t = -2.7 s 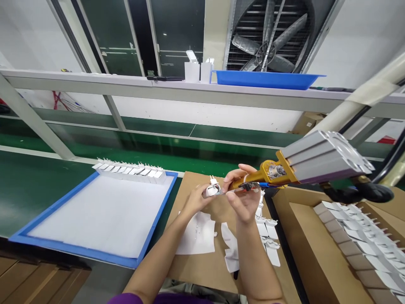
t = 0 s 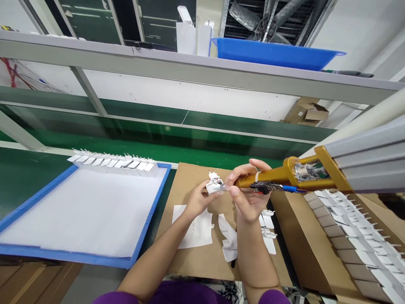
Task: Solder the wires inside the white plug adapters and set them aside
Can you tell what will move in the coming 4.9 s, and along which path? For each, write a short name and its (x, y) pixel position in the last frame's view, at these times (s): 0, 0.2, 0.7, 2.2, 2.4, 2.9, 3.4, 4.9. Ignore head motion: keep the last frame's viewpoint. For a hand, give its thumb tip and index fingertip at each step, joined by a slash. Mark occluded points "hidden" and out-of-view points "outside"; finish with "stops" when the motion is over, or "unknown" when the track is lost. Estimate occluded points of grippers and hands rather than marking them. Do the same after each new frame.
gold and silver dispensing tool: (301, 171) (300, 175) (300, 173) (296, 168) (297, 168) (296, 168) (296, 167) (272, 174)
white plug adapter: (215, 185) (206, 182) (199, 180) (203, 188) (204, 189) (203, 194) (207, 196) (156, 168)
left hand: (220, 192)/(216, 182) (211, 185)/(207, 177) (205, 186)/(202, 175) (206, 190)/(208, 185) (206, 192)/(211, 185) (210, 199)/(210, 195) (213, 201)/(212, 192) (161, 169)/(154, 156)
right hand: (231, 186)/(252, 162) (243, 196)/(253, 164) (240, 187)/(252, 164) (239, 184)/(251, 162) (239, 184)/(251, 162) (238, 183)/(252, 161) (238, 183)/(252, 161) (234, 182)/(252, 160)

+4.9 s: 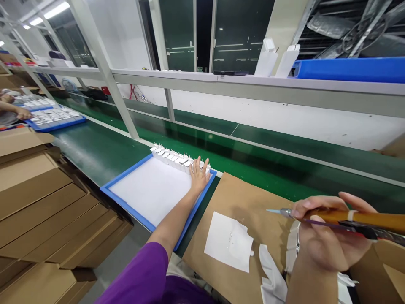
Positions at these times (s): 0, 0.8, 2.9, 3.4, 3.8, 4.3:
gold and silver dispensing tool: (386, 223) hidden outside outside outside outside
left hand: (208, 172)/(205, 159) (305, 226)/(301, 200) (263, 209)/(263, 200) (252, 209)/(262, 204) (252, 209)/(264, 205) (255, 211)/(263, 205)

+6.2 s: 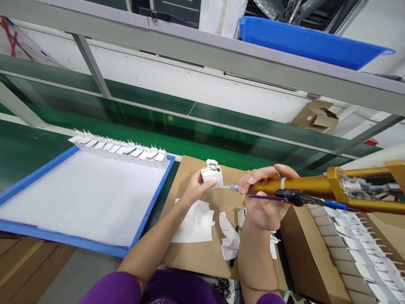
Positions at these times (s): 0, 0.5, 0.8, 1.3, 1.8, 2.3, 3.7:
white plug adapter: (212, 176) (208, 174) (209, 174) (209, 186) (211, 186) (215, 191) (216, 197)
left hand: (216, 180)/(216, 170) (214, 176)/(212, 170) (213, 174)/(212, 171) (209, 194)/(211, 186) (211, 186)/(213, 182) (213, 187)/(220, 183) (211, 196)/(214, 188)

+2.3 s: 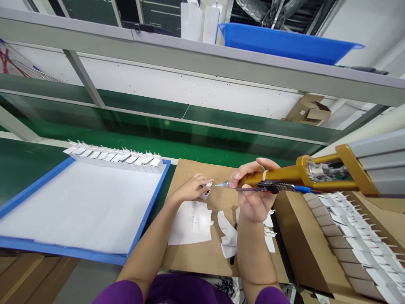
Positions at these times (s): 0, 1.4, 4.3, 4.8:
gold and silver dispensing tool: (313, 171) (309, 171) (263, 187) (284, 179)
white plug adapter: (206, 189) (208, 194) (64, 163) (64, 163)
left hand: (209, 186)/(216, 182) (208, 196)/(211, 188) unknown
right hand: (245, 185)/(260, 163) (242, 187)/(258, 163) (231, 217)/(234, 202) (237, 199)/(243, 180)

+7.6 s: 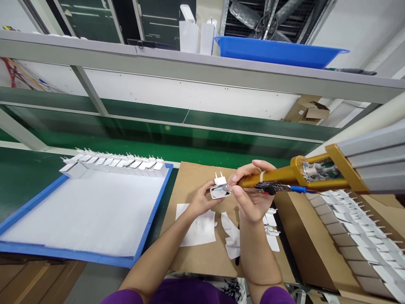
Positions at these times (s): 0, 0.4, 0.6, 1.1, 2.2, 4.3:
white plug adapter: (220, 190) (220, 190) (220, 190) (211, 180) (202, 180) hidden
left hand: (226, 197)/(222, 183) (228, 197)/(224, 185) (228, 197)/(224, 185) (218, 190)/(214, 179) (206, 184)/(203, 175) unknown
right hand: (233, 185)/(255, 163) (237, 183)/(253, 163) (237, 184)/(254, 164) (235, 186)/(256, 163) (244, 187)/(256, 164) (244, 185)/(257, 164)

